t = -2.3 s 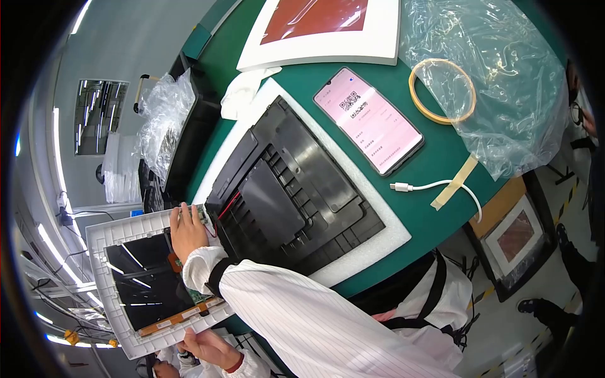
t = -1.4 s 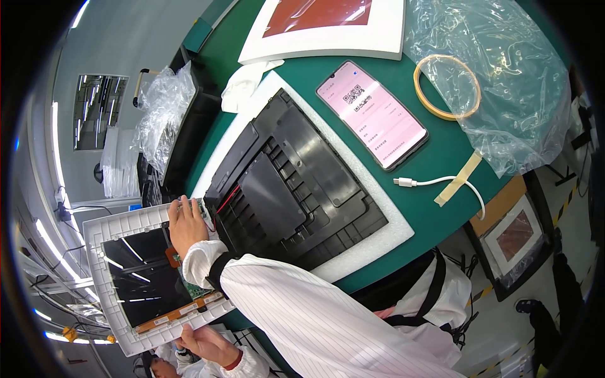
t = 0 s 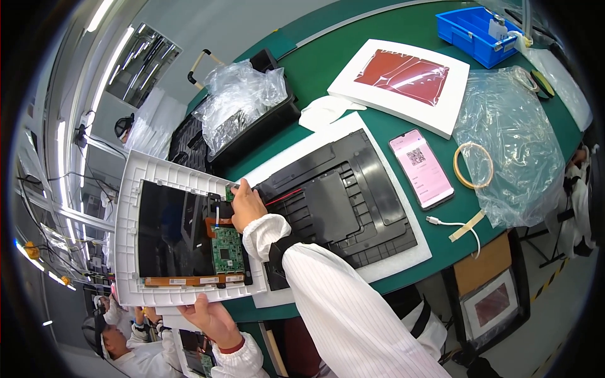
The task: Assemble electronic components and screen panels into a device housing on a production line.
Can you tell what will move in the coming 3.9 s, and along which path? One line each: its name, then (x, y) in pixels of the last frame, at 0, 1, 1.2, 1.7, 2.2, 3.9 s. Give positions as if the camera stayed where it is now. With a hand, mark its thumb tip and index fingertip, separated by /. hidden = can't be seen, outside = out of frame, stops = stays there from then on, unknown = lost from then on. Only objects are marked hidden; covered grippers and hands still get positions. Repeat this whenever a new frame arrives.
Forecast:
left hand: (201, 295)/(176, 286) (200, 296)/(178, 286) (200, 296)/(178, 286) (197, 293)/(176, 282) (200, 284)/(178, 275) (219, 283)/(201, 277)
right hand: (239, 209)/(244, 182) (239, 210)/(242, 181) (239, 210)/(240, 181) (247, 204)/(251, 168) (409, 248)/(417, 231) unknown

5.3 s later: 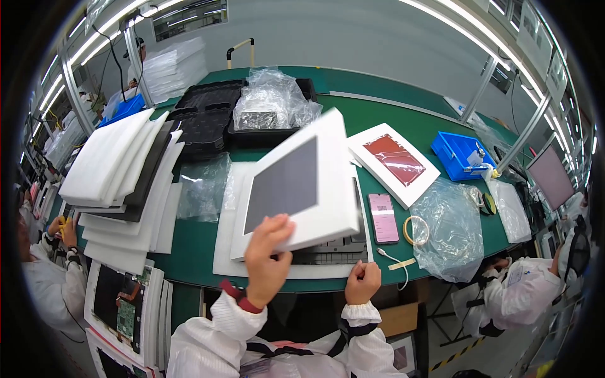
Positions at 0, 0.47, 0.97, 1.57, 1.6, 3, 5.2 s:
white-framed screen panel: (288, 187) (302, 204) (300, 199) (217, 167) (214, 167) (189, 176) (198, 170)
left hand: (280, 248)/(288, 225) (302, 257)/(321, 242) (291, 255)/(308, 238) (215, 234)/(203, 219) (211, 233)/(197, 217) (186, 234)/(166, 211) (196, 235)/(176, 210)

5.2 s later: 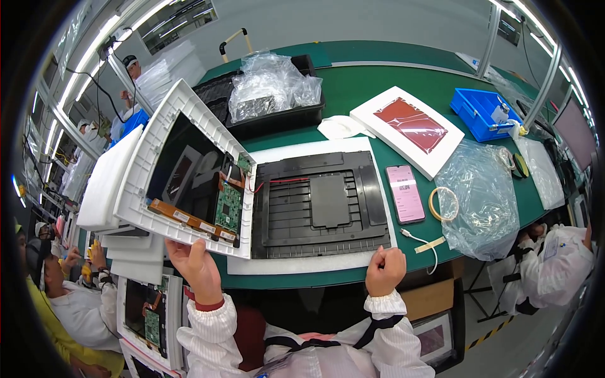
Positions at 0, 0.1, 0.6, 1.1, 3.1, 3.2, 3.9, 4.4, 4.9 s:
white-framed screen panel: (191, 175) (190, 175) (191, 175) (192, 173) (299, 174) (306, 176) (313, 197) stops
left hand: (200, 241)/(177, 220) (200, 240)/(177, 220) (199, 241)/(177, 222) (200, 241)/(178, 221) (288, 248)/(292, 225) (293, 249)/(301, 227) (321, 253)/(338, 239) (271, 256)/(275, 244) (258, 245)/(242, 228)
right hand: (380, 249)/(383, 262) (380, 249)/(383, 262) (380, 249)/(382, 262) (380, 249)/(382, 262) (380, 248)/(382, 262) (379, 248)/(381, 262) (380, 252)/(381, 262) (382, 253)/(384, 258) (385, 254)/(391, 236)

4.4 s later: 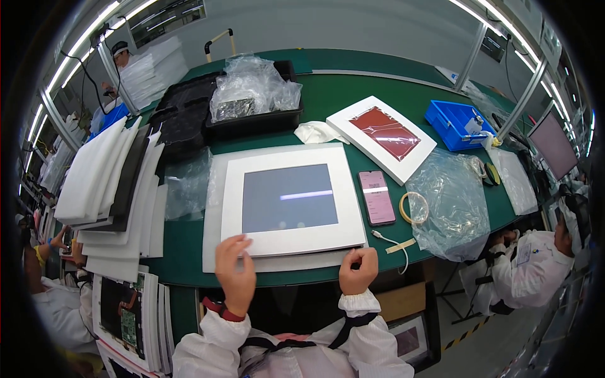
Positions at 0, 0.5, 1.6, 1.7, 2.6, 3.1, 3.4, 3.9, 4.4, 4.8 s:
white-framed screen panel: (289, 198) (288, 199) (293, 201) (291, 201) (290, 198) (296, 201) (302, 212) (292, 213) (290, 203) (288, 201)
left hand: (246, 255)/(250, 242) (233, 244)/(217, 227) (246, 256)/(228, 224) (246, 254)/(229, 223) (201, 225)/(207, 214) (203, 169)/(211, 168) (220, 183)/(219, 180) (214, 183)/(210, 181) (228, 189)/(226, 190) (226, 193)/(222, 186)
right hand: (354, 253)/(356, 258) (357, 255)/(363, 237) (357, 248)/(366, 230) (356, 246)/(365, 228) (357, 241)/(365, 224) (364, 253)/(372, 234) (369, 262)/(381, 243) (362, 263)/(375, 249) (352, 265)/(357, 249) (354, 255)/(362, 238)

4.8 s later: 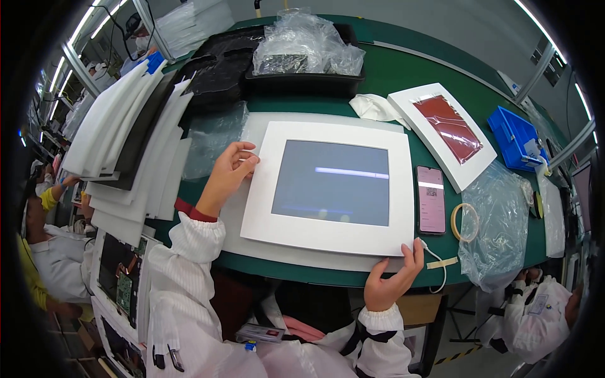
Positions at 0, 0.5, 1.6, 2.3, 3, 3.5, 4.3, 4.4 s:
white-framed screen panel: (332, 184) (326, 185) (325, 185) (333, 182) (328, 157) (304, 131) (211, 108) (206, 110)
left hand: (258, 160)/(255, 151) (249, 205)/(244, 188) (249, 209)/(248, 194) (253, 208)/(250, 195) (263, 225)/(245, 197) (255, 229)/(236, 199) (210, 220)/(209, 224) (207, 219)/(209, 222)
right hand: (391, 262)/(407, 247) (398, 255)/(420, 234) (396, 247)/(419, 233) (410, 254)/(441, 227) (346, 277)/(444, 228) (405, 258)/(422, 246) (402, 257)/(410, 247) unknown

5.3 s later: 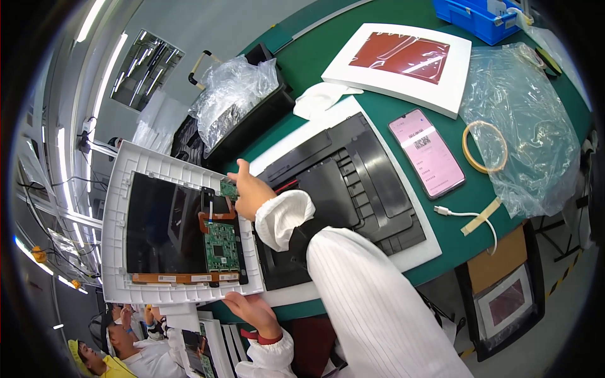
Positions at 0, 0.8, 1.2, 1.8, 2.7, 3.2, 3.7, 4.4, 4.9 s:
white-framed screen panel: (175, 227) (173, 224) (172, 226) (173, 226) (170, 225) (179, 217) (179, 216) (295, 188) (313, 200)
left hand: (223, 295)/(217, 280) (230, 298)/(221, 285) (230, 299)/(220, 286) (228, 299)/(224, 285) (232, 299)/(224, 287) (239, 289)/(229, 277) (242, 289)/(233, 272) (288, 277)/(267, 260) (297, 278)/(284, 260)
right hand: (238, 199)/(241, 165) (241, 204)/(240, 174) (243, 203)/(240, 175) (245, 203)/(240, 176) (243, 203)/(238, 175) (261, 191)/(262, 158) (389, 243)/(381, 204) (406, 240)/(442, 199) (405, 251)/(426, 205)

